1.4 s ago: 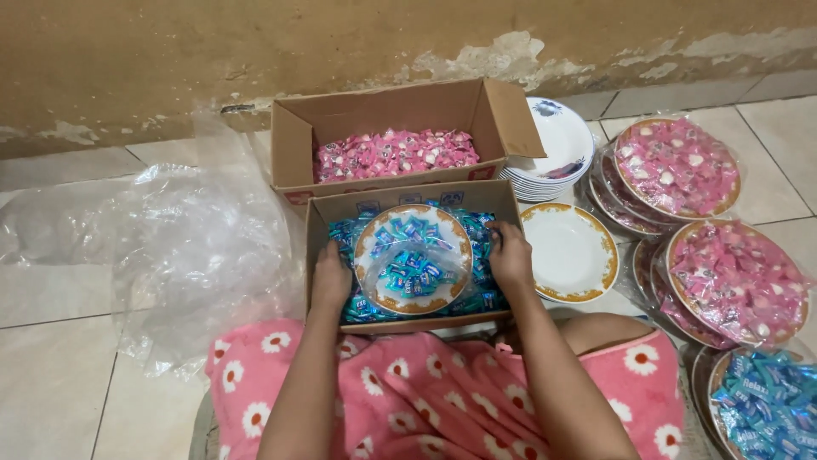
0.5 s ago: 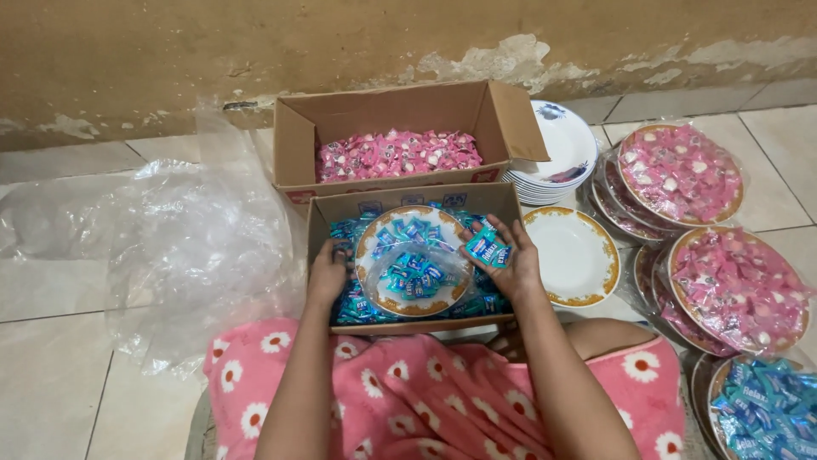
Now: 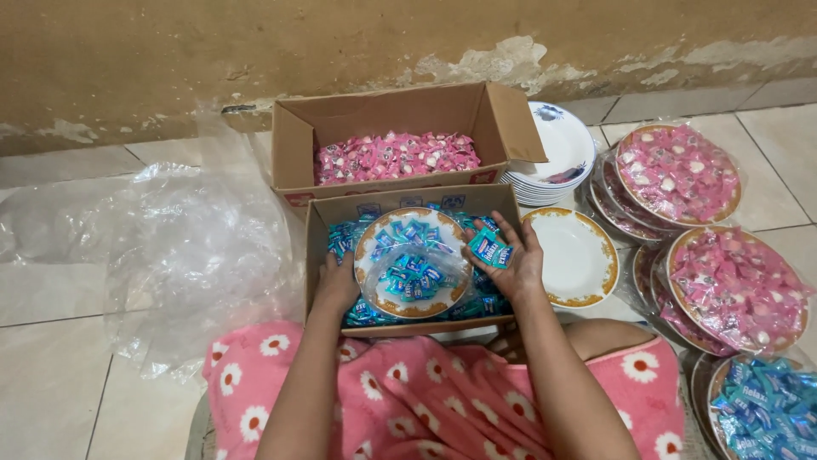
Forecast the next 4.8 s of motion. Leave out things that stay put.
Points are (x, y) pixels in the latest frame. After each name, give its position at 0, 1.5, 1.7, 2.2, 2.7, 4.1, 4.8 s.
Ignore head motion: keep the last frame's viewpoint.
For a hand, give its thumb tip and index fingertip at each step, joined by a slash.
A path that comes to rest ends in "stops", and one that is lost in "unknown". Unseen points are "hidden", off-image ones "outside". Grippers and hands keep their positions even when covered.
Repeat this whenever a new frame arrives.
handful of blue wrapped candies: hidden hidden hidden hidden (333, 255) (341, 264) (352, 265)
left hand: (352, 278)/(352, 256) (340, 257)/(341, 256) (345, 269)/(350, 253) (350, 273)/(351, 259) (341, 253)/(340, 246) (308, 247)/(332, 229) (357, 280)/(345, 256)
right hand: (530, 217)/(496, 212) (516, 224)/(498, 214) (525, 219)/(495, 211) (531, 217)/(497, 210) (531, 219)/(499, 213) (493, 227)/(484, 221) (493, 222)/(471, 224)

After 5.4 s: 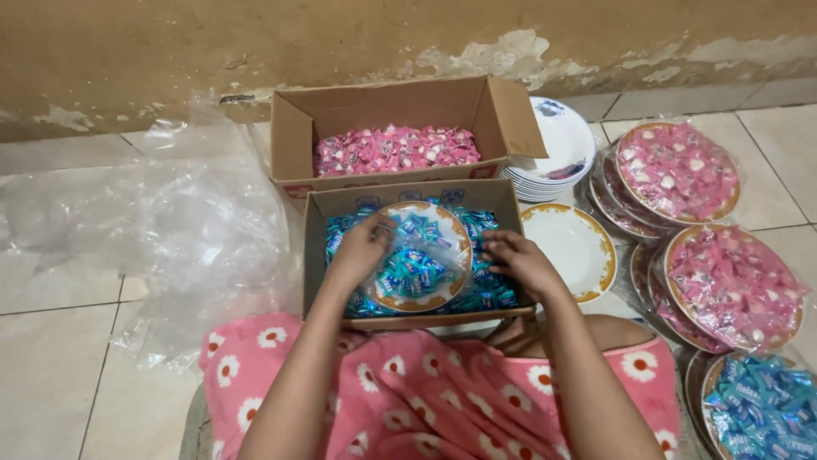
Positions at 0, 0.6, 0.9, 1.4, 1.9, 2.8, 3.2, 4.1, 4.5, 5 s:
left hand: (386, 236)/(398, 231) (361, 275)/(355, 244) (340, 263)/(340, 251) (336, 249)/(338, 237) (321, 233)/(324, 226) (344, 271)/(338, 259) (337, 269)/(331, 256) (325, 243)/(337, 234) stops
right hand: (491, 245)/(486, 234) (476, 266)/(471, 240) (488, 247)/(482, 236) (487, 237)/(487, 223) (493, 224)/(490, 222) (473, 260)/(480, 247) (476, 247)/(484, 242) (524, 219)/(493, 211) (528, 216)/(498, 208) (531, 216)/(497, 209)

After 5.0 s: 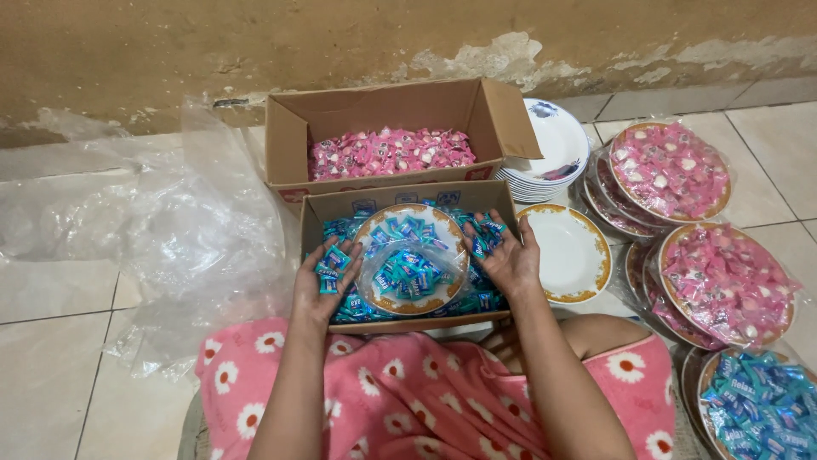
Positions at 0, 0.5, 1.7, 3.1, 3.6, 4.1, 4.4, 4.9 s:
left hand: (320, 246)/(334, 236) (320, 246)/(334, 237) (303, 242)/(334, 228) (361, 269)/(349, 242) (343, 267)/(345, 252) (339, 247)/(347, 238) (334, 239)/(341, 238) (313, 228)/(324, 225)
right hand: (526, 216)/(493, 210) (514, 221)/(485, 226) (411, 299)/(399, 293) (469, 274)/(465, 227) (484, 258)/(476, 242) (486, 232)/(481, 223) (477, 228)/(476, 219) (495, 223)/(485, 225)

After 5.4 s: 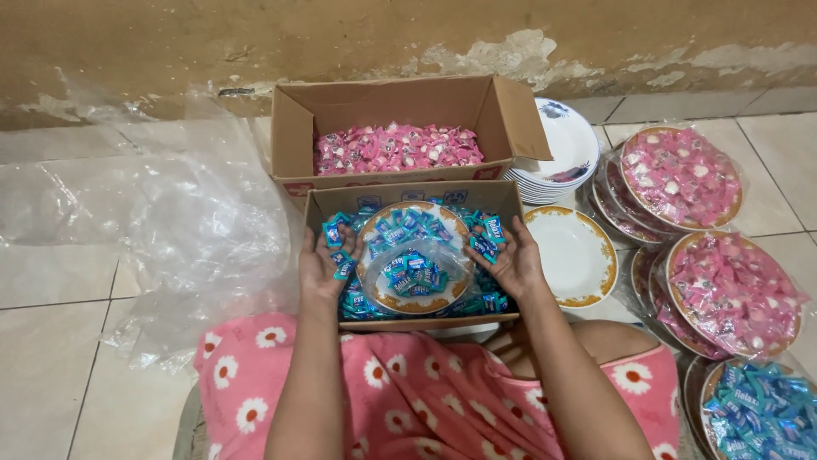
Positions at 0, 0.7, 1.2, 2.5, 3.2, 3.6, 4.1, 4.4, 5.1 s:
handful of blue wrapped candies: (486, 239) (485, 238) (486, 239) (443, 263) hidden hidden hidden hidden hidden
left hand: (306, 226)/(331, 221) (300, 227)/(334, 216) (299, 226)/(333, 215) (299, 226)/(334, 215) (317, 219)/(338, 228) (444, 261)/(434, 263) (383, 226)/(390, 226) (368, 291)/(354, 250) (342, 241)/(339, 240)
right hand: (519, 215)/(487, 218) (528, 215)/(491, 210) (523, 212)/(502, 204) (442, 267)/(425, 253) (448, 257)/(430, 246) (485, 247)/(475, 236) (482, 254)/(480, 223) (473, 278)/(471, 250) (489, 237)/(496, 234)

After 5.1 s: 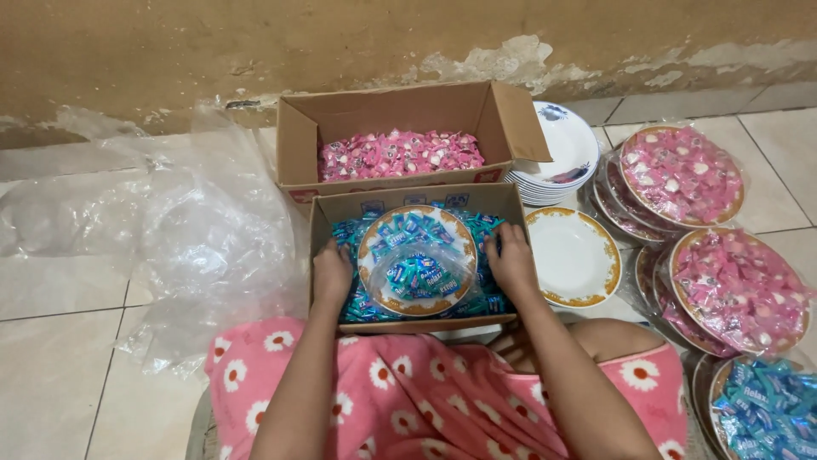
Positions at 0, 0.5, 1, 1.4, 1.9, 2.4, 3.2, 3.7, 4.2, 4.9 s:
handful of blue wrapped candies: hidden hidden (493, 233) (495, 238) (498, 243) (498, 245) (483, 249) hidden hidden hidden
handful of blue wrapped candies: hidden hidden hidden hidden hidden (326, 247) (322, 267) (324, 270) (323, 272) hidden
left hand: (343, 249)/(341, 248) (345, 245)/(345, 247) (337, 238)/(350, 251) (345, 240)/(341, 249) (349, 242)/(343, 245) (307, 227)/(330, 217) (303, 245)/(326, 228) (306, 248)/(327, 232) (305, 251)/(328, 234) (424, 268)/(421, 273)
right hand: (488, 241)/(495, 238) (487, 234)/(496, 239) (495, 234)/(509, 215) (503, 234)/(498, 213) (520, 218)/(493, 211) (519, 219)/(493, 213) (480, 253)/(479, 222) (411, 264)/(396, 245) (406, 290)/(394, 279) (525, 236)/(516, 212)

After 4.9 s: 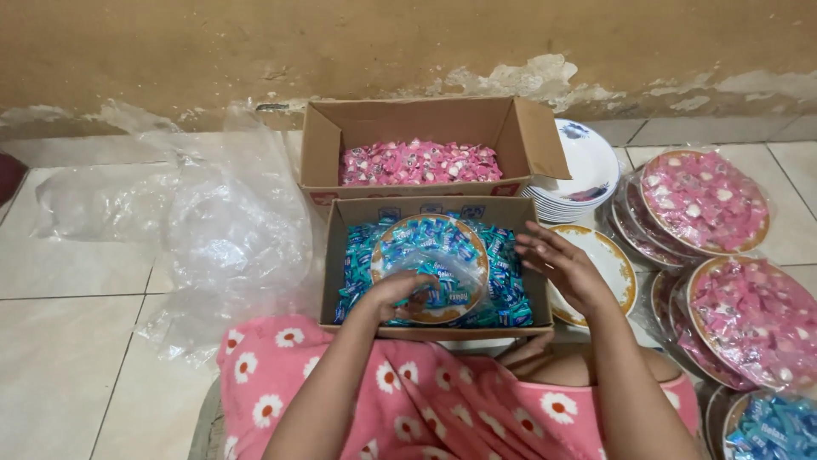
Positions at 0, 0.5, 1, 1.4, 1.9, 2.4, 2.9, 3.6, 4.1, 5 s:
left hand: (437, 275)/(434, 281) (413, 245)/(416, 256) (375, 298)/(367, 251) (364, 294)/(367, 267) (361, 263)/(357, 251) (374, 254)/(361, 253) (332, 236)/(361, 235) (366, 284)/(363, 271) (360, 284)/(360, 287) (355, 243)/(354, 236)
right hand: (538, 249)/(530, 224) (502, 267)/(499, 254) (484, 295)/(482, 254) (492, 281)/(485, 265) (501, 256)/(506, 253) (511, 250)/(502, 250) (530, 246)/(506, 242) (533, 240)/(503, 240) (533, 244)/(504, 242) (536, 247)/(509, 247)

